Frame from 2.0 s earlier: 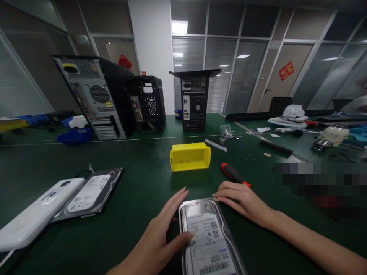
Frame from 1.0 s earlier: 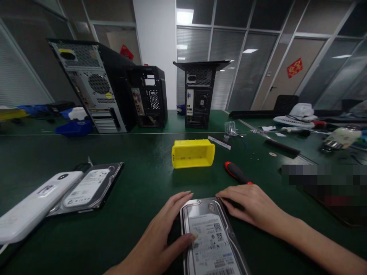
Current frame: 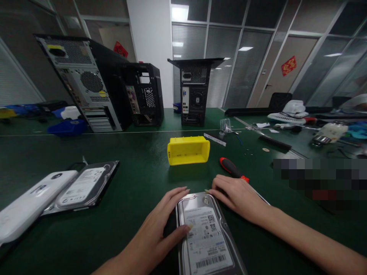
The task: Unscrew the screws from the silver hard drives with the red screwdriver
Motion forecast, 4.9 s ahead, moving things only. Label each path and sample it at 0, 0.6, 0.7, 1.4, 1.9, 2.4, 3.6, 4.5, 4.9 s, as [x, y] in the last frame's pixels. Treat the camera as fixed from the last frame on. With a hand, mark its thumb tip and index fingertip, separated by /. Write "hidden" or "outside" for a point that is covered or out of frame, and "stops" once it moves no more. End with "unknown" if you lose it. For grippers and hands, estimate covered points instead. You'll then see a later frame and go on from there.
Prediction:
right hand: [209, 192]/[214, 195] [213, 193]/[213, 196] [214, 193]/[211, 195] [212, 184]/[209, 185] [210, 190]/[213, 191] [210, 186]/[209, 190] [218, 196]/[208, 191] [221, 195]/[211, 194] [223, 196]/[213, 194]

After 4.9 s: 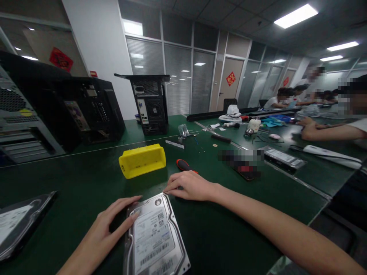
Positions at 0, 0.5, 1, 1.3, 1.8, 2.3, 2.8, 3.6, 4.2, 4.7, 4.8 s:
red and black screwdriver: [187, 168] [187, 168] [189, 168] [188, 166] [166, 141] [160, 148] [167, 152] [160, 151] [156, 154] stops
left hand: [134, 212]/[138, 199] [159, 197]/[164, 191] [161, 196]/[169, 194] [164, 193]/[170, 195] [161, 194]/[170, 194] [162, 193]/[169, 195] [161, 195]/[168, 194] [157, 185]/[163, 188] [135, 246]/[148, 190] [137, 241]/[149, 198] [138, 242]/[150, 199]
right hand: [168, 195]/[163, 195] [168, 193]/[161, 195] [183, 178]/[189, 167] [183, 169]/[189, 168] [157, 142]/[159, 139] [152, 152]/[154, 147] [145, 161]/[156, 152] [150, 151]/[151, 145] [147, 147]/[146, 137] [152, 147]/[147, 136] [152, 148]/[143, 136]

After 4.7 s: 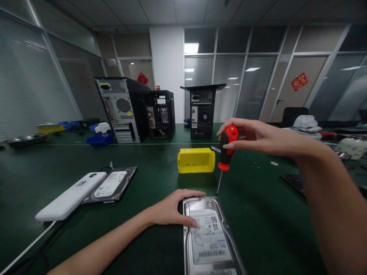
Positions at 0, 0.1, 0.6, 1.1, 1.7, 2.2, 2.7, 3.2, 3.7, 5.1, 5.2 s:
red and black screwdriver: [226, 157] [227, 157] [222, 157] [218, 155] [218, 153] [217, 153] [218, 154] [220, 153] [220, 154] [214, 152] [216, 152]
left hand: [198, 230]/[205, 195] [198, 230]/[206, 196] [194, 239]/[205, 195] [192, 238]/[203, 193] [193, 238]/[203, 194] [193, 236]/[203, 194] stops
right hand: [228, 147]/[220, 137] [230, 148]/[217, 136] [215, 137]/[215, 129] [221, 124]/[213, 131] [219, 123]/[210, 132] [221, 122]/[212, 134] [224, 117]/[214, 136] [225, 118]/[216, 135] [225, 120]/[214, 135] [220, 121]/[206, 136] [222, 121]/[206, 135]

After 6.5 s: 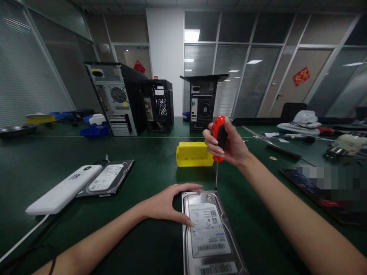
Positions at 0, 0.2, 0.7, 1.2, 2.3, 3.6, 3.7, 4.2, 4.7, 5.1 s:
red and black screwdriver: [218, 148] [216, 148] [216, 148] [215, 147] [219, 148] [211, 149] [210, 149] [222, 148] [220, 144] [225, 145]
right hand: [226, 117]/[213, 134] [223, 112]/[207, 130] [223, 113]/[207, 129] [222, 114]/[208, 131] [229, 116]/[214, 134] [206, 126]/[204, 135] [208, 123]/[199, 131] [225, 121]/[216, 131] [223, 123]/[215, 131] [223, 125]/[220, 132]

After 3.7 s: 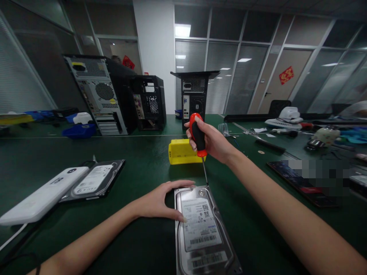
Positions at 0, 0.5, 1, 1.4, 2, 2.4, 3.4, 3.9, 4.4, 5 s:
red and black screwdriver: [200, 144] [211, 144] [209, 140] [215, 141] [221, 139] [243, 126] [217, 182] [217, 185] [218, 180] [218, 179]
right hand: [197, 118]/[189, 127] [214, 116]/[206, 127] [212, 119]/[204, 127] [212, 120]/[210, 128] [216, 119]/[219, 126] [250, 98]/[230, 108] [207, 189]/[211, 191] [208, 190]/[212, 195] [208, 187]/[212, 192] [207, 187]/[210, 190]

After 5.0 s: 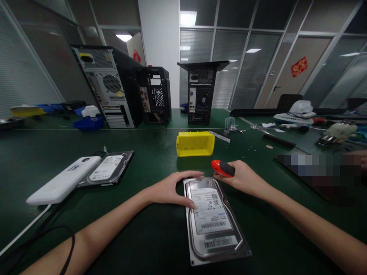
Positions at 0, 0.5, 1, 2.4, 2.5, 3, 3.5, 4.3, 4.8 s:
red and black screwdriver: [227, 170] [227, 171] [228, 170] [229, 170] [229, 170] [256, 145] [236, 133] [235, 134] [233, 136]
right hand: [216, 178]/[218, 181] [216, 178]/[220, 181] [217, 177]/[220, 181] [218, 177]/[221, 180] [218, 178]/[221, 180] [237, 128]/[237, 135] [234, 107]/[232, 122] [238, 108]/[234, 121] [235, 111]/[232, 124]

